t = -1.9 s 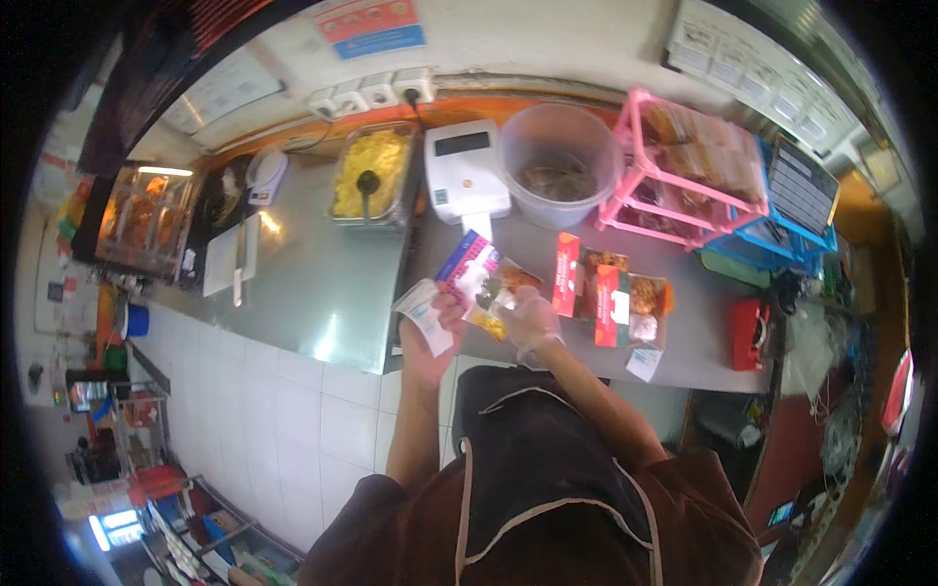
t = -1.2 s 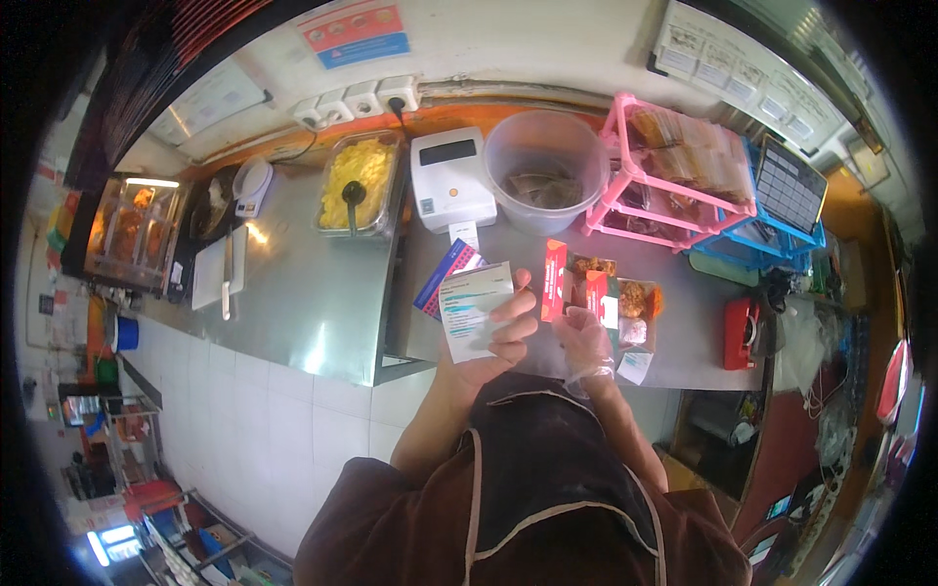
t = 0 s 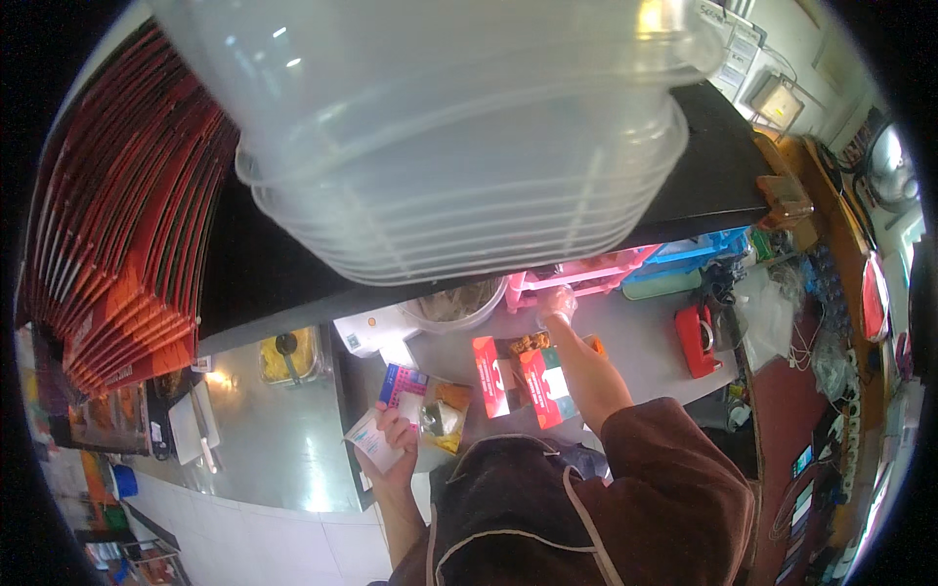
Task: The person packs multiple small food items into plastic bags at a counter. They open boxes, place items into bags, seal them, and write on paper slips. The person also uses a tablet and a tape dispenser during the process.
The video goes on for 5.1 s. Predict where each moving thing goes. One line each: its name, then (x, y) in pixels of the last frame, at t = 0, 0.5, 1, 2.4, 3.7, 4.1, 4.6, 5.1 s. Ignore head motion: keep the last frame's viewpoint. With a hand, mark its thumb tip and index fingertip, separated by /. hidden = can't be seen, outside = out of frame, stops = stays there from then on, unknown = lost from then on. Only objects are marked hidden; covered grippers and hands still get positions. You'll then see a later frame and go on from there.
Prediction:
white printed order slip: (375, 438) (370, 439) (372, 407) (446, 402) (487, 403) stops
red and green chicken box: (551, 384) (551, 384) (551, 384) (551, 384) (582, 360) (589, 331) (589, 330) (595, 340)
red and green chicken box: (503, 372) (503, 372) (503, 372) (503, 372) (470, 373) (478, 364) (490, 378) (512, 370)
red sauce packet: (554, 297) (521, 350) (439, 415) stops
left hand: (363, 421)/(377, 405) (361, 421)/(372, 405) (371, 406)/(362, 397) (464, 413)/(462, 405) (490, 405)/(482, 405) (479, 406)/(469, 403) (480, 419)/(473, 410) (484, 396)/(477, 381)
right hand: (544, 292)/(549, 291) (535, 369)/(529, 353) (516, 401)/(522, 388) (477, 472)/(479, 457) (624, 367)/(624, 366) (621, 361)/(621, 365) (621, 376)/(626, 376) (608, 378)/(606, 379)

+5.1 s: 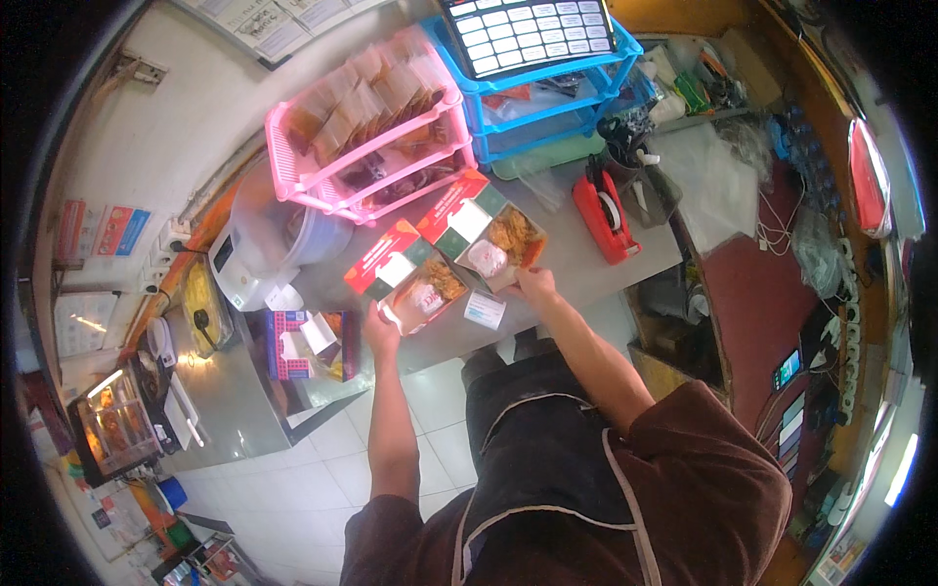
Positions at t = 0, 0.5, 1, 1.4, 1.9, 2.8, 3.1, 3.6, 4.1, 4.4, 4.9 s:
white order slip with blue mark: (484, 309) (484, 309) (505, 331) (491, 307) (479, 301) stops
red and green chicken box: (406, 280) (398, 260) stops
black pen: hidden hidden hidden (627, 180) (560, 310) (502, 317) (504, 316) (525, 307) (517, 309) stops
left hand: (380, 313)/(372, 299) (438, 316)/(420, 316) (499, 339)/(498, 317) (486, 323)/(481, 298) (483, 313)/(470, 291) (495, 330)/(475, 297) stops
right hand: (511, 271)/(515, 272) (560, 248)/(562, 243) (603, 173)/(606, 166) (614, 166)/(618, 157) (565, 270)/(541, 303) (489, 319)/(489, 314) (488, 319)/(489, 312) (508, 307)/(510, 301) (500, 312)/(502, 307) (505, 308)/(506, 302) (503, 314)/(504, 309)

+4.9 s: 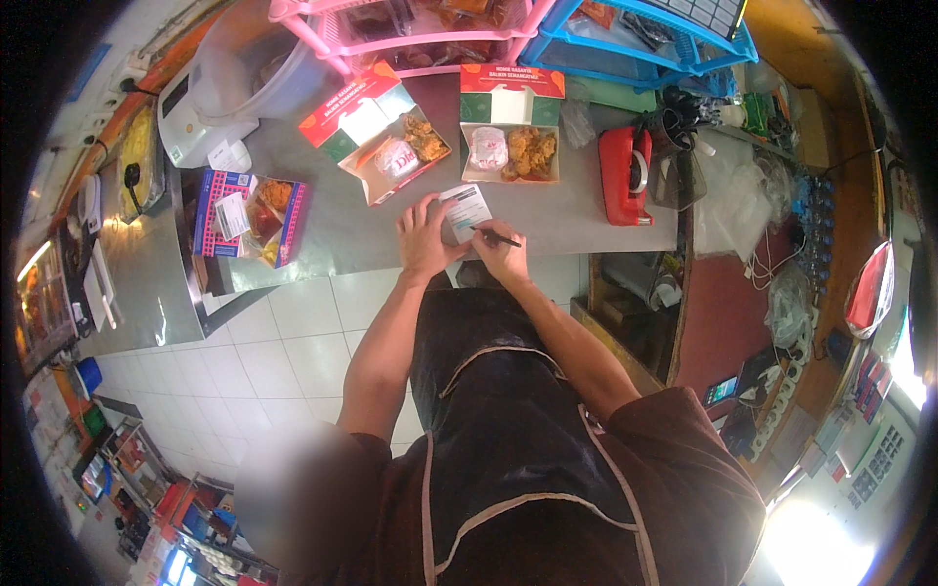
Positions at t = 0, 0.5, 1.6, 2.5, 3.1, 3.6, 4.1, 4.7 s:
white printed order slip: (232, 214) (232, 214) (232, 214) (202, 213) (289, 170) (327, 176) (324, 173) (309, 184)
white order slip with blue mark: (465, 211) (465, 211) (492, 224) (497, 214) (494, 217) (492, 219) (493, 220) (525, 223)
left hand: (467, 244)/(455, 203) (465, 245)/(455, 202) (463, 228)/(458, 208) (238, 215)/(230, 218) (320, 184)/(311, 177) (338, 177)/(324, 156) (371, 202)/(349, 183) (445, 202)/(447, 185)
right hand: (479, 232)/(481, 227) (470, 232)/(472, 224) (508, 240)/(507, 213) (506, 240)/(502, 211) (494, 245)/(501, 217) (496, 244)/(501, 216) (496, 244)/(502, 216) (508, 242)/(516, 221)

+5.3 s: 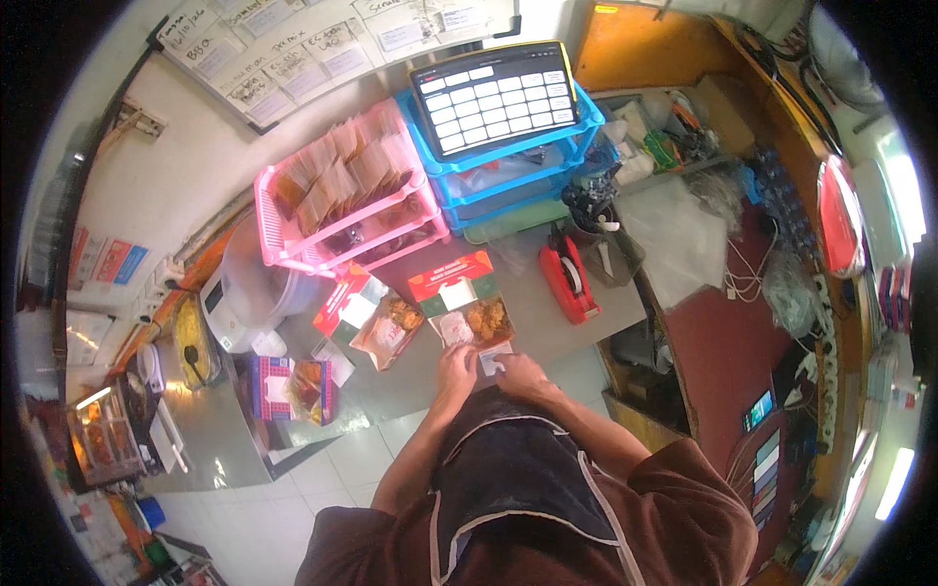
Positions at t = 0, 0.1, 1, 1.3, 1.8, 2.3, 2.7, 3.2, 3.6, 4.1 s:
red and green chicken box: (462, 303) (462, 301) (463, 304) (474, 330) (475, 332) (475, 333) (482, 334) (480, 333) (484, 332) (475, 321)
left hand: (473, 351)/(468, 345) (465, 344)/(451, 333) (430, 306)/(405, 285) (436, 353)/(438, 327) (445, 350)/(435, 322) (434, 355)/(438, 330) (440, 353)/(429, 339) (450, 347)/(453, 348) (454, 358)/(446, 355) (446, 326)/(447, 322)
right hand: (498, 374)/(496, 358) (505, 353)/(508, 340) (498, 288)/(495, 251) (529, 313)/(509, 295) (505, 350)/(508, 333) (510, 303)/(508, 312) (515, 331)/(530, 340) (516, 324)/(512, 325) (518, 341)/(536, 343) (506, 312)/(507, 312)

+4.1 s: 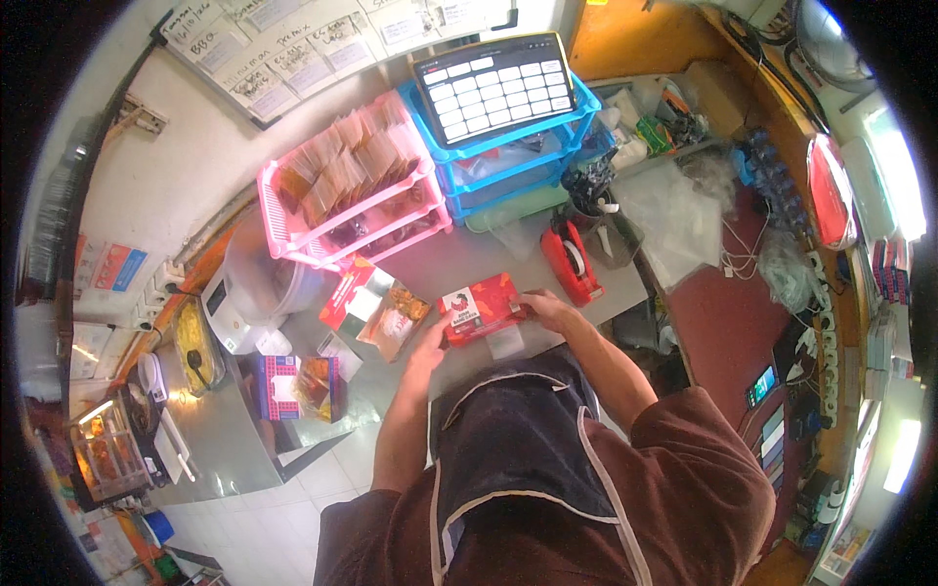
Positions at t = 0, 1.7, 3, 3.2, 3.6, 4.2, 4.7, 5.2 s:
white order slip with blue mark: (504, 343) (504, 343) (504, 343) (504, 343) (504, 343) (472, 326) (495, 306) (530, 315)
red and green chicken box: (481, 308) (492, 287) (429, 312) (431, 329) (434, 334) (444, 350) (466, 305) (514, 307)
left hand: (452, 315)/(452, 312) (446, 316)/(457, 301) (392, 347)/(407, 325) (391, 359)/(409, 337) (400, 367)/(397, 348) (409, 368)/(387, 329) (481, 334)/(459, 320) (539, 330)/(506, 315)
right hand: (511, 299)/(511, 299) (519, 308)/(527, 321) (447, 333)/(461, 337) (449, 346)/(461, 324) (505, 306)/(519, 291) (476, 333)/(492, 302) (505, 315)/(513, 298) (582, 301)/(583, 293)

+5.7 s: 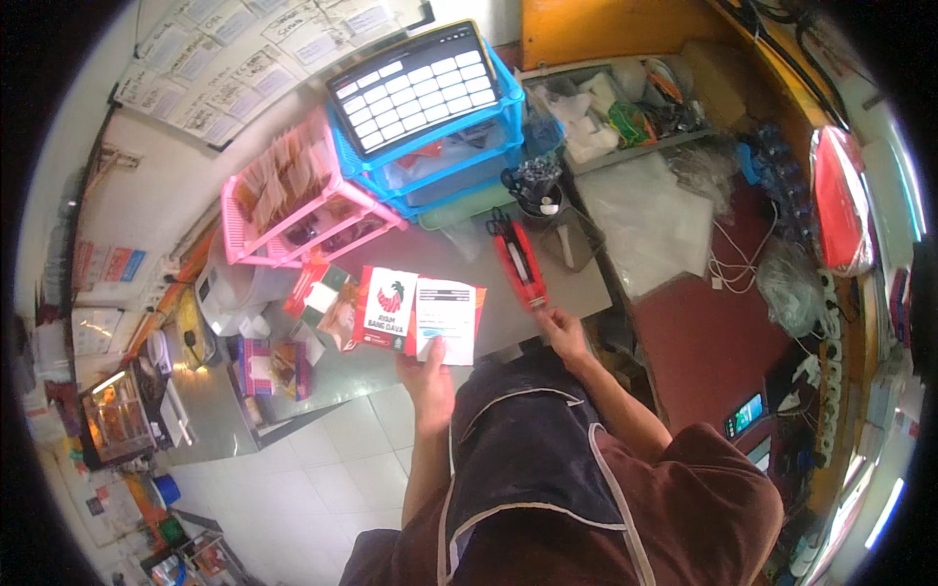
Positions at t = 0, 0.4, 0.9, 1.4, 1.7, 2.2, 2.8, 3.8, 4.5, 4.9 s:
white order slip with blue mark: (444, 321) (437, 329) (443, 362) (420, 343) (410, 341) (394, 330) (408, 305) (446, 313) (486, 301) (486, 301)
red and green chicken box: (419, 312) (406, 317) (406, 342) (387, 334) (388, 333) (372, 333) (358, 324) (435, 312) (477, 301) (477, 301)
translucent plastic bag: hidden hidden hidden hidden hidden hidden hidden (649, 220) (645, 214) (725, 255)
left hand: (441, 340)/(414, 319) (427, 348)/(413, 319) (431, 372)/(420, 323) (401, 358)/(406, 322) (388, 352)/(398, 321) (385, 345)/(388, 313) (422, 326)/(415, 304) (432, 330)/(430, 319) (641, 277)/(645, 260) (672, 261)/(669, 248)
right hand: (539, 312)/(539, 318) (564, 307)/(569, 307) (473, 337)/(497, 323) (530, 299)/(545, 288) (531, 290)/(532, 293) (562, 311)/(567, 314) (441, 330)/(441, 343) (667, 238)/(664, 228) (678, 219)/(677, 220) (777, 274)/(761, 266)

